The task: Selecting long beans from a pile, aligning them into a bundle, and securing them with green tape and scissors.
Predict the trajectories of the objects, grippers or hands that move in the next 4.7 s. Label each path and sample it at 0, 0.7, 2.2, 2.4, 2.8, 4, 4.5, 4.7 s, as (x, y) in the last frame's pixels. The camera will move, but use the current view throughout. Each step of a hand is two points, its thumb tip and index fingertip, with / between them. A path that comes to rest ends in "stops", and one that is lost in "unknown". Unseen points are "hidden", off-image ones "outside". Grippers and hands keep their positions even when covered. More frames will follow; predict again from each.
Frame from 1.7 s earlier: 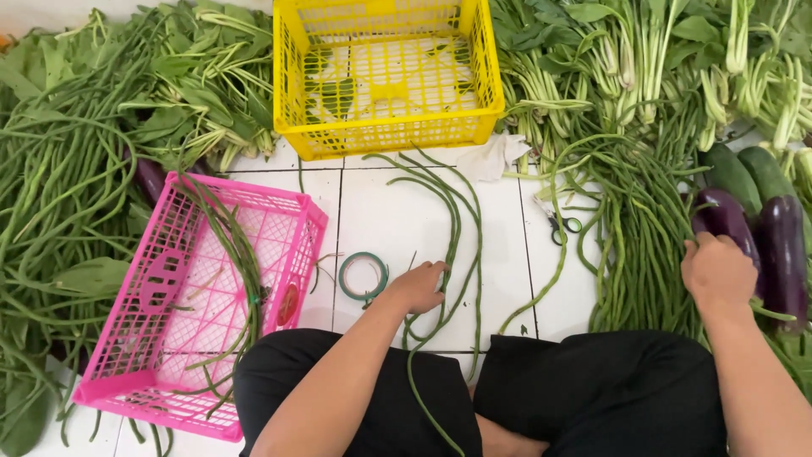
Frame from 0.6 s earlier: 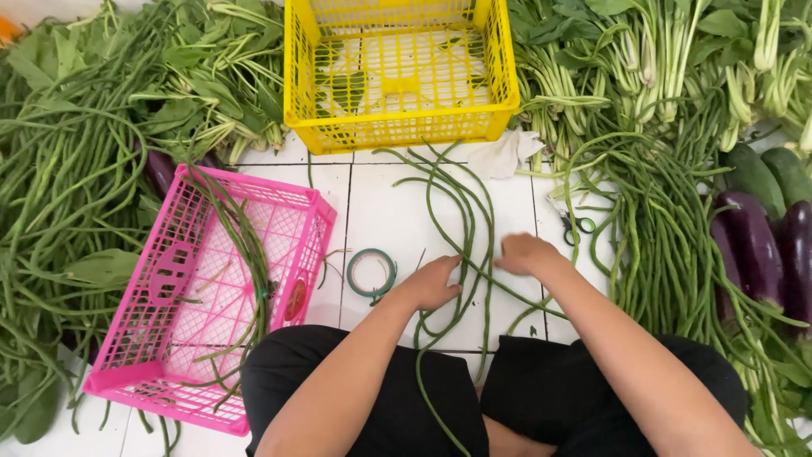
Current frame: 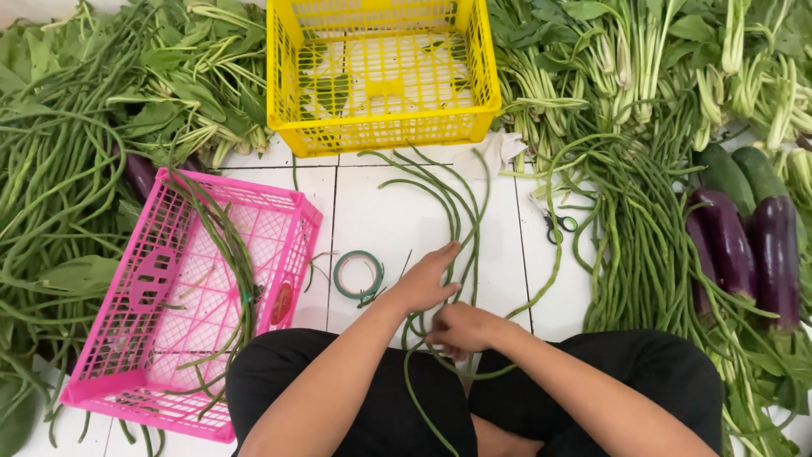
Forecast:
bunch of long beans: (458, 254) (449, 243) (464, 273) stops
roll of green tape: (358, 274) (358, 274) (449, 242) (452, 244) (457, 244) (459, 245) (468, 245) (467, 243)
left hand: (458, 285)/(458, 245) (450, 285)/(454, 252) (430, 234)/(439, 245) (440, 223)/(442, 248) (442, 240)/(461, 233) (458, 250)/(468, 246) (466, 282)/(476, 244) (466, 270)/(473, 246)
right hand: (431, 340)/(443, 346) (451, 240)/(461, 232) (468, 247)/(463, 232) (471, 246)/(465, 231) (474, 242)/(466, 223) (475, 243)/(470, 227) (465, 247)/(465, 237) (466, 251)/(466, 230)

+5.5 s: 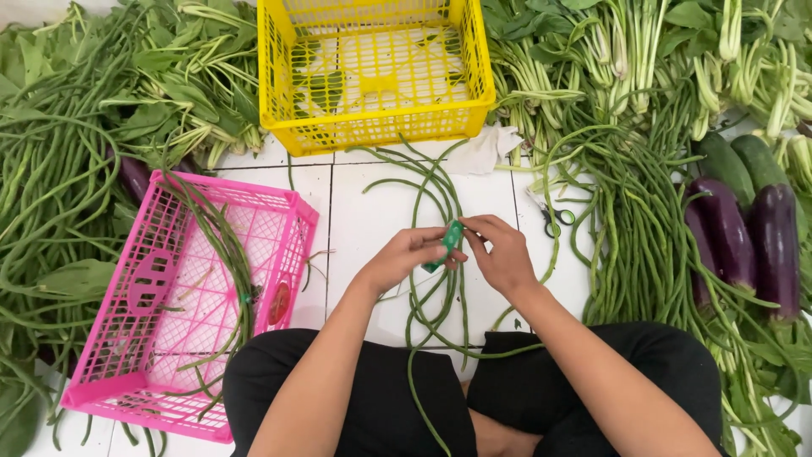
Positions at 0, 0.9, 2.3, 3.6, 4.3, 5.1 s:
right hand: (467, 231)/(457, 220) (457, 241)/(450, 231) (452, 241)/(451, 236) (464, 236)/(461, 241) (462, 239)/(458, 236) (464, 238)/(458, 229)

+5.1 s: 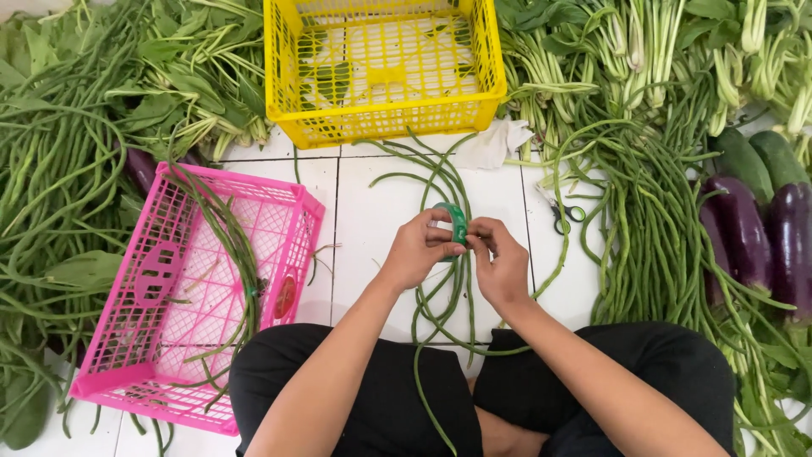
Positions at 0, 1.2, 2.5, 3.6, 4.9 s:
roll of green tape: (452, 228) (452, 231) (453, 237) (448, 256) (452, 254)
left hand: (466, 250)/(454, 220) (464, 253)/(454, 225) (466, 257)/(456, 229) (461, 247)/(446, 228) (471, 277)/(465, 242)
right hand: (473, 233)/(468, 224) (469, 237)/(462, 230) (470, 233)/(463, 232) (473, 233)/(468, 235) (474, 242)/(484, 221)

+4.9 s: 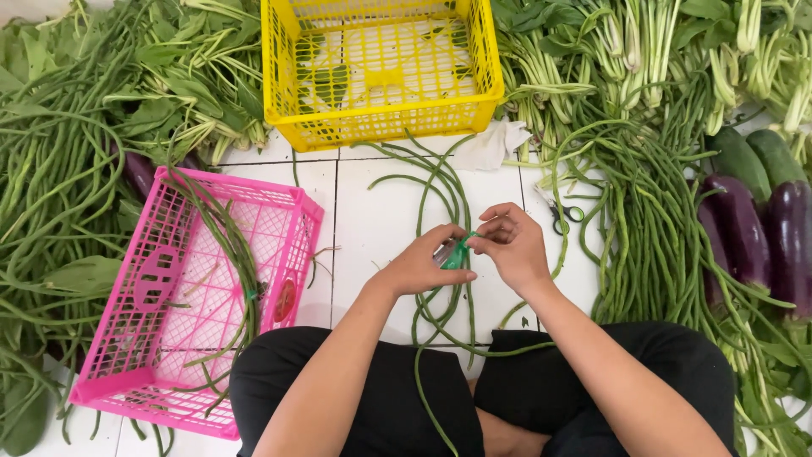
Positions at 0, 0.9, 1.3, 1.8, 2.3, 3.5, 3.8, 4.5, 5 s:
roll of green tape: (452, 255) (440, 263) (440, 258) (430, 263) (418, 272) (424, 276) (424, 281) stops
left hand: (471, 278)/(464, 243) (462, 269)/(458, 243) (462, 263)/(458, 241) (457, 257)/(452, 246) (453, 248)/(450, 246) (453, 261)/(453, 252) stops
right hand: (473, 243)/(483, 221) (482, 230)/(482, 219) (484, 229)/(484, 223) (487, 229)/(486, 224) (494, 224)/(494, 219) (485, 230)/(487, 214) (485, 231)/(486, 220) (499, 218)/(499, 209) (564, 226)/(565, 210)

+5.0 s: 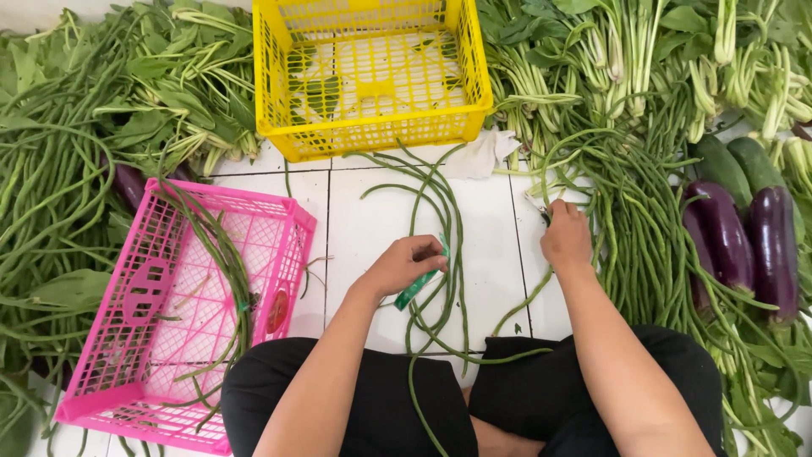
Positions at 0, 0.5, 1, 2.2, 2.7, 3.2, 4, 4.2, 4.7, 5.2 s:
roll of green tape: (414, 289) (414, 292) (426, 299) (435, 260) (436, 274) (422, 278) (421, 278) (422, 280) (422, 287) (346, 330)
black-handled scissors: (546, 213) (545, 220) (539, 223) (519, 234) (496, 240) (476, 274) (465, 276) (458, 279) stops
left hand: (443, 263)/(444, 262) (439, 269)/(445, 262) (440, 264)/(444, 258) (444, 233)/(441, 229) (449, 241)/(446, 232) (442, 232)/(438, 230) (438, 226)/(433, 229) (440, 228)/(435, 232) (445, 231)/(439, 236) (439, 227)/(435, 235)
right hand: (552, 230)/(552, 214) (557, 232)/(554, 220) (559, 231)/(550, 220) (532, 252)/(528, 238) (495, 255)/(490, 237) (479, 299)/(483, 278) (469, 299)/(479, 286) (461, 299)/(471, 285) (458, 298)/(467, 289) (466, 297)/(471, 290)

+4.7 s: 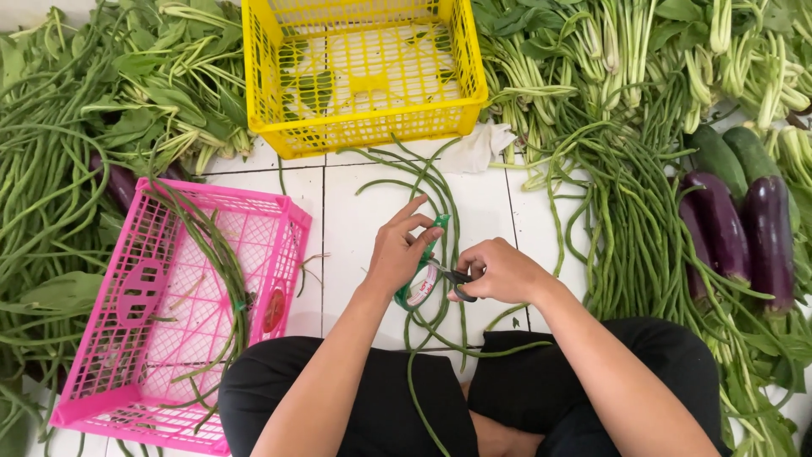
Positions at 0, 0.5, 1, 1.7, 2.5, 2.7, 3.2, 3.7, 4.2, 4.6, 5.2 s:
bunch of long beans: (450, 256) (450, 256) (450, 256) (450, 256) (444, 247) (444, 246) (447, 242) (443, 224) (458, 221) (455, 233) (455, 234)
roll of green tape: (419, 284) (341, 331) stops
black-handled scissors: (453, 277) (455, 277) (513, 227) (527, 237) (527, 237) (527, 237) (527, 237) hidden hidden hidden hidden
strip of green tape: hidden (435, 218) (420, 215) (453, 249) (464, 234) (460, 237) (461, 237) (494, 243) (461, 261) (457, 248) (458, 247)
left hand: (440, 228)/(435, 234) (435, 224)/(431, 232) (420, 236)/(417, 226) (435, 270)/(443, 262) (410, 251)/(417, 247) (435, 252)/(434, 235) (447, 247)/(439, 232) (424, 174)/(437, 191) (443, 184)/(448, 188) (456, 228)/(439, 201) (459, 234)/(443, 211)
right hand: (455, 295)/(464, 286) (462, 294)/(467, 287) (523, 242)/(520, 226) (448, 257)/(449, 222) (471, 230)/(474, 234) (463, 233)/(467, 235) (469, 233)/(472, 232) (496, 237)/(491, 234) (472, 246)/(469, 245) (467, 238)/(466, 240) (467, 231)/(467, 232)

